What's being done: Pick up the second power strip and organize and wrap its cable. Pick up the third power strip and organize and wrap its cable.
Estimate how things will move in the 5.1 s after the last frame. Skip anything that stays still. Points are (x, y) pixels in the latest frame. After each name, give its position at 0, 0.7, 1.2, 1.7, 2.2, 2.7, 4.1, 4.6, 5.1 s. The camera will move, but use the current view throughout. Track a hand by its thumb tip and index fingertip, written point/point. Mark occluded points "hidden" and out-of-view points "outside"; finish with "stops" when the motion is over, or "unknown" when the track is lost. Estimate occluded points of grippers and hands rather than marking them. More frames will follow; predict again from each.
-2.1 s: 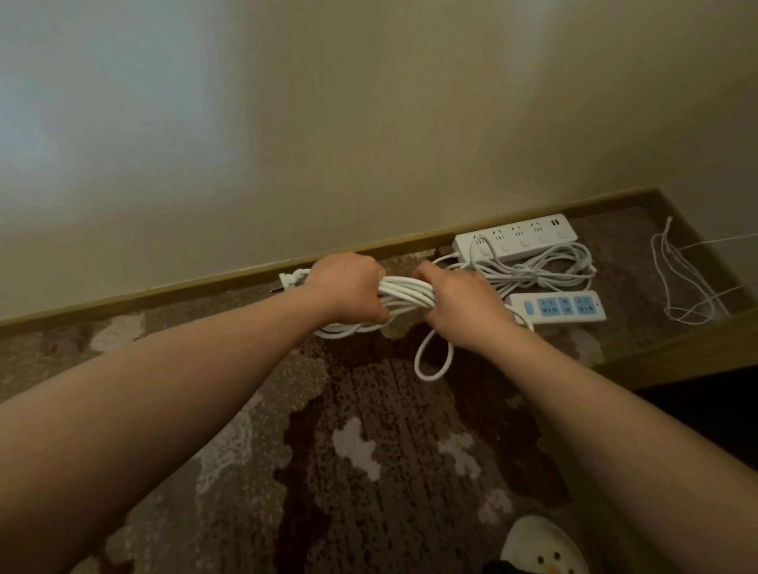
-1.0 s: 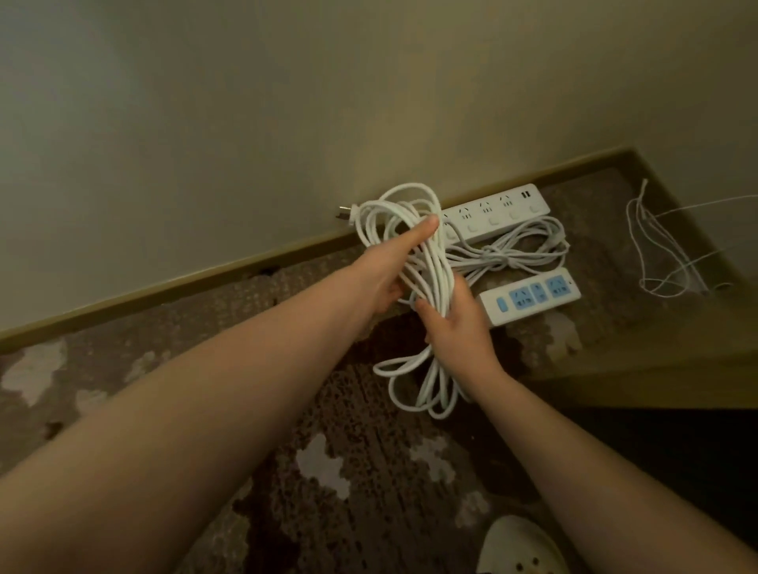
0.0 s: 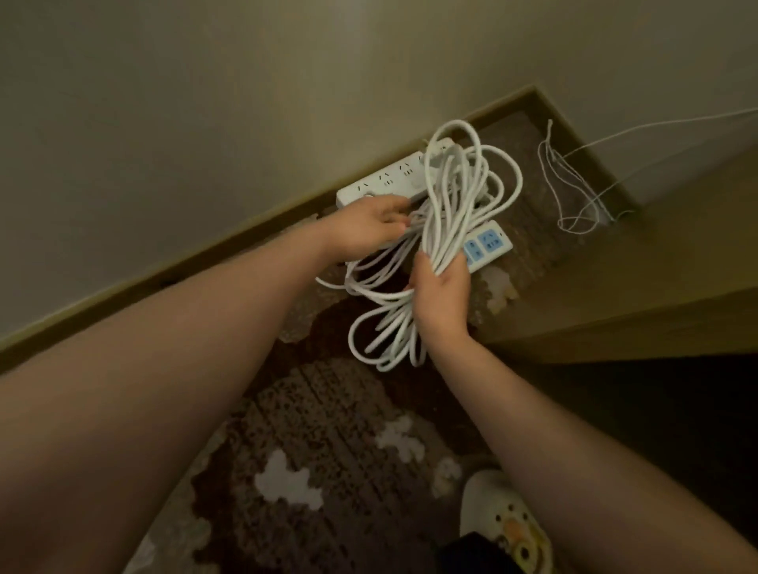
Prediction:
long coiled white power cable: (436, 246) (440, 227) (447, 230) (439, 234) (430, 237) (429, 239) (426, 242) (411, 241) (420, 242)
white power strip with light blue sockets: (476, 250) (476, 250) (476, 250) (486, 286) (480, 286) (486, 286) (494, 266) stops
left hand: (404, 230)/(406, 203) (385, 255)/(397, 233) (427, 320)/(416, 248) (402, 272)/(412, 246) (386, 255)/(412, 234) (385, 252)/(402, 230) (388, 269)/(403, 235) (279, 303)/(296, 265) outside
right hand: (423, 251)/(429, 246) (426, 227)/(426, 223) (442, 229)/(452, 239) (433, 232)/(477, 244) (434, 246)/(470, 242) (425, 290)/(454, 250) (459, 240)/(490, 218) (411, 241)/(426, 223) outside

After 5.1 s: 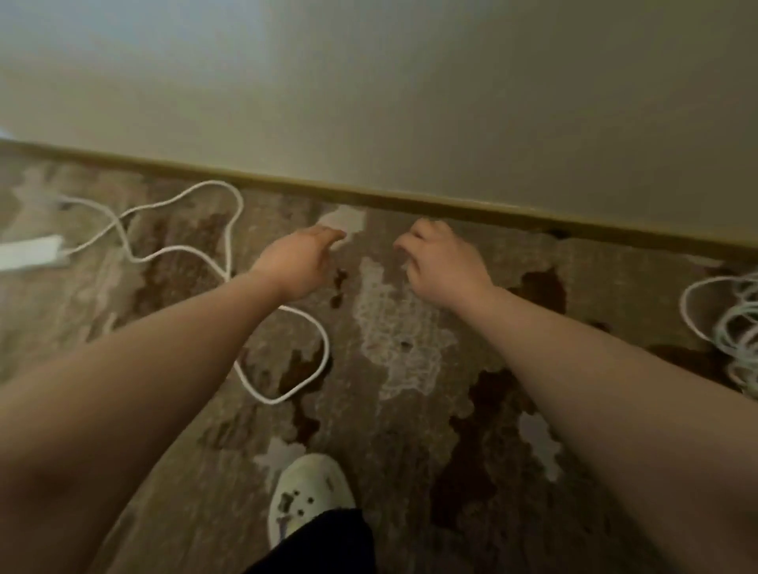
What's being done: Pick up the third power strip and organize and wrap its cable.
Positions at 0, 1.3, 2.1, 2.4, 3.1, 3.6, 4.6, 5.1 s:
white power strip with blue sockets: (28, 253) (28, 253) (259, 262) (244, 256) (339, 277) (337, 280) outside hidden
shorter white power cable with plug: (225, 266) (373, 261) (576, 245) (520, 266) (549, 331) (506, 333) (589, 336) (684, 347)
left hand: (325, 254)/(342, 229) (360, 249)/(359, 259) (468, 267)/(458, 215) (421, 254)/(411, 250) (436, 285)/(442, 272) (366, 284)/(341, 239) (677, 152)/(653, 157) outside
right hand: (407, 260)/(397, 242) (432, 281)/(426, 277) (684, 274)/(693, 292) (600, 281)/(602, 300) (516, 305)/(517, 306) (472, 327)/(489, 325) outside outside

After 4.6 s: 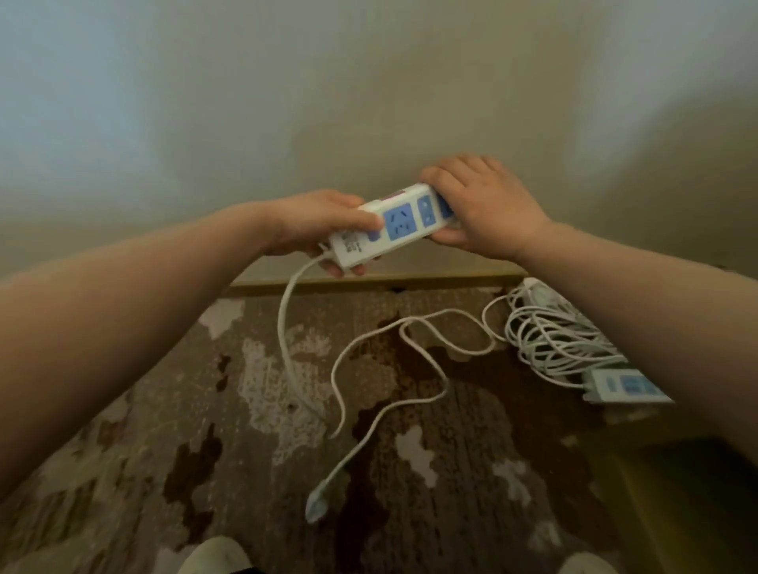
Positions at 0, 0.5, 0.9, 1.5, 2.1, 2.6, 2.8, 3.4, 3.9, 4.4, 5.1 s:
white power strip with blue sockets: (405, 220) (652, 106) (671, 225) (600, 268) (595, 280) (595, 278) (592, 275) (616, 279) stops
shorter white power cable with plug: (373, 337) (380, 317) (403, 329) (394, 326) (406, 326) (400, 326) (392, 325) (392, 326) (377, 311) (393, 299) (491, 281)
left hand: (379, 226)/(380, 230) (439, 85)/(435, 115) (467, 214)/(458, 228) (419, 279)/(416, 283) (442, 278)/(440, 280) (448, 263)/(438, 270) (427, 257)/(413, 263) (453, 243)/(449, 259) (386, 224)/(389, 242) (419, 229)/(426, 245) (509, 257)/(510, 280)
right hand: (436, 230)/(434, 181) (576, 143)/(615, 86) (619, 245)/(615, 199) (588, 288)/(564, 255) (590, 298)/(570, 266) (562, 289)/(563, 273) (560, 282)/(561, 273) (469, 254)/(465, 244) (492, 232)/(491, 246) (518, 198)/(516, 213) (522, 221)/(507, 245)

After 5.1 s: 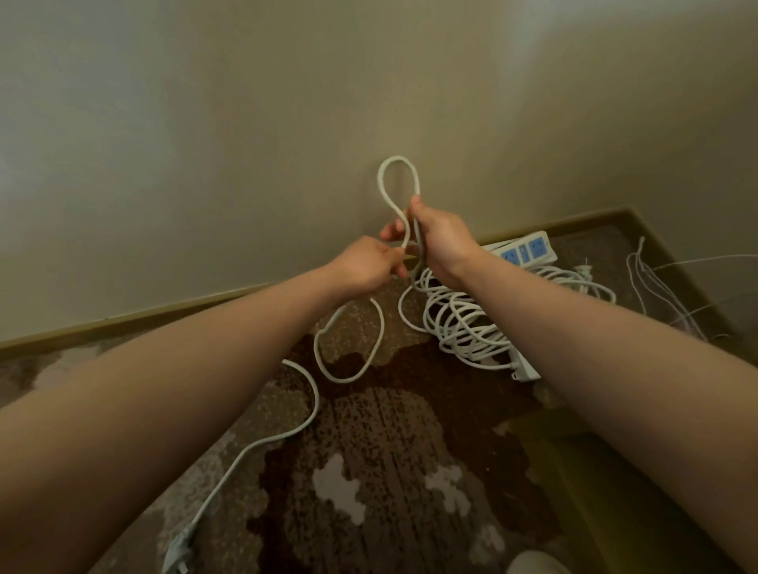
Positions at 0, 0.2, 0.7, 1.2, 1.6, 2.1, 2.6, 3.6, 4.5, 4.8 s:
shorter white power cable with plug: (385, 278) (396, 259) (410, 264) (388, 285) (389, 298) (404, 262) (411, 230) (407, 233) (412, 254) (424, 250)
left hand: (400, 247)/(405, 274) (384, 266)/(394, 287) (397, 262)/(407, 283) (319, 300)/(322, 319) (263, 311)/(267, 325) (411, 262)/(385, 274) (355, 221)/(351, 237) (382, 267)/(393, 290) (422, 264)/(431, 287) (365, 301)/(370, 306)
right hand: (409, 200)/(395, 233) (432, 185)/(424, 216) (441, 196)/(425, 218) (475, 186)/(464, 208) (473, 183)/(467, 208) (397, 213)/(396, 241) (419, 203)/(424, 233) (419, 216)/(417, 238) (400, 237)/(396, 244) (415, 226)/(414, 234)

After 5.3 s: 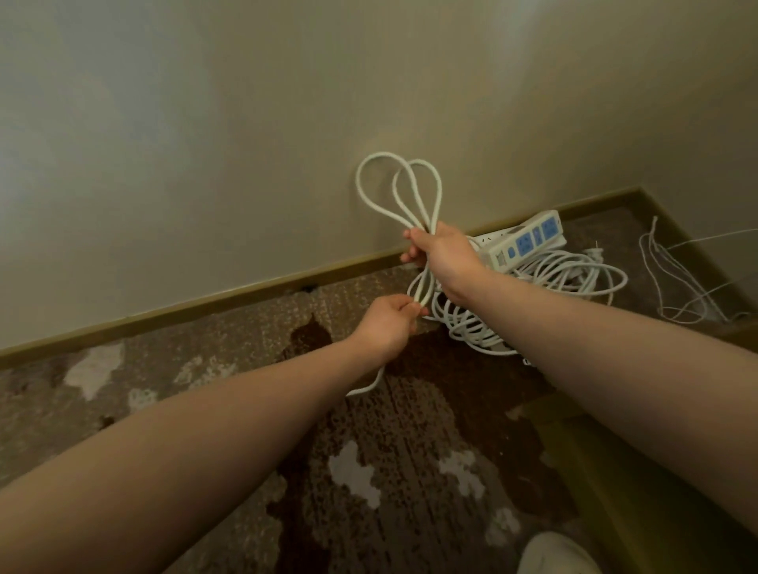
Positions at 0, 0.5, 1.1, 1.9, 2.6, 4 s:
shorter white power cable with plug: (424, 243) (430, 233) (444, 217) (409, 234) (437, 223) (422, 261)
left hand: (414, 303)/(427, 314) (375, 307)/(394, 322) (277, 315)/(292, 323) (389, 217)/(384, 236) (374, 214)/(374, 227) (423, 188)/(422, 208)
right hand: (413, 231)/(407, 235) (422, 212)/(412, 224) (440, 195)/(432, 205) (391, 223)/(390, 238) (405, 204)/(408, 222) (407, 247)/(402, 243)

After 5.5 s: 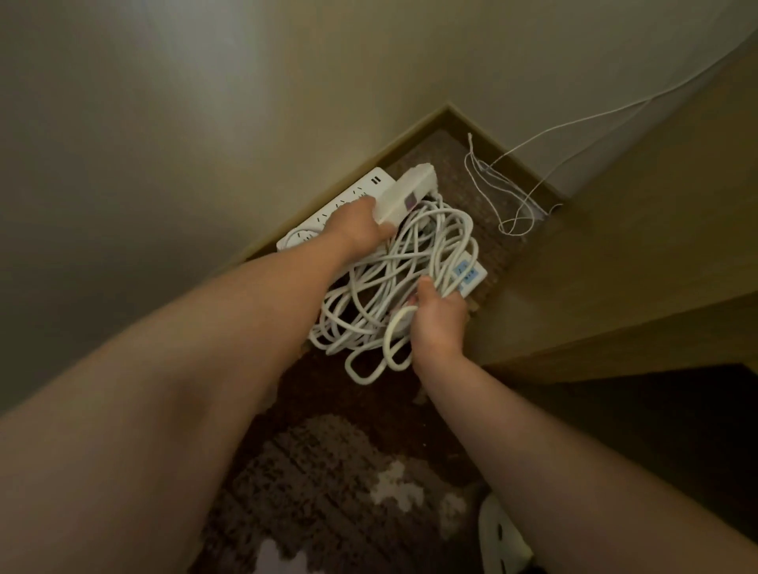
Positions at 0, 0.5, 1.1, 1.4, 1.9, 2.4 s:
white power strip with blue sockets: (399, 199) (367, 213) (347, 202) (353, 207) (360, 207) (365, 202)
shorter white power cable with plug: (415, 308) (385, 289) (378, 284) (375, 282) (370, 282) (370, 278)
left hand: (390, 223)/(375, 203) (331, 198)/(345, 235) (339, 208)/(312, 213) (318, 218)/(318, 208) (345, 246)/(338, 201) (323, 240)/(318, 207)
right hand: (425, 277)/(413, 282) (405, 261)/(420, 261) (415, 264)/(446, 253) (410, 260)/(436, 242) (393, 258)/(428, 233) (396, 279)/(421, 251)

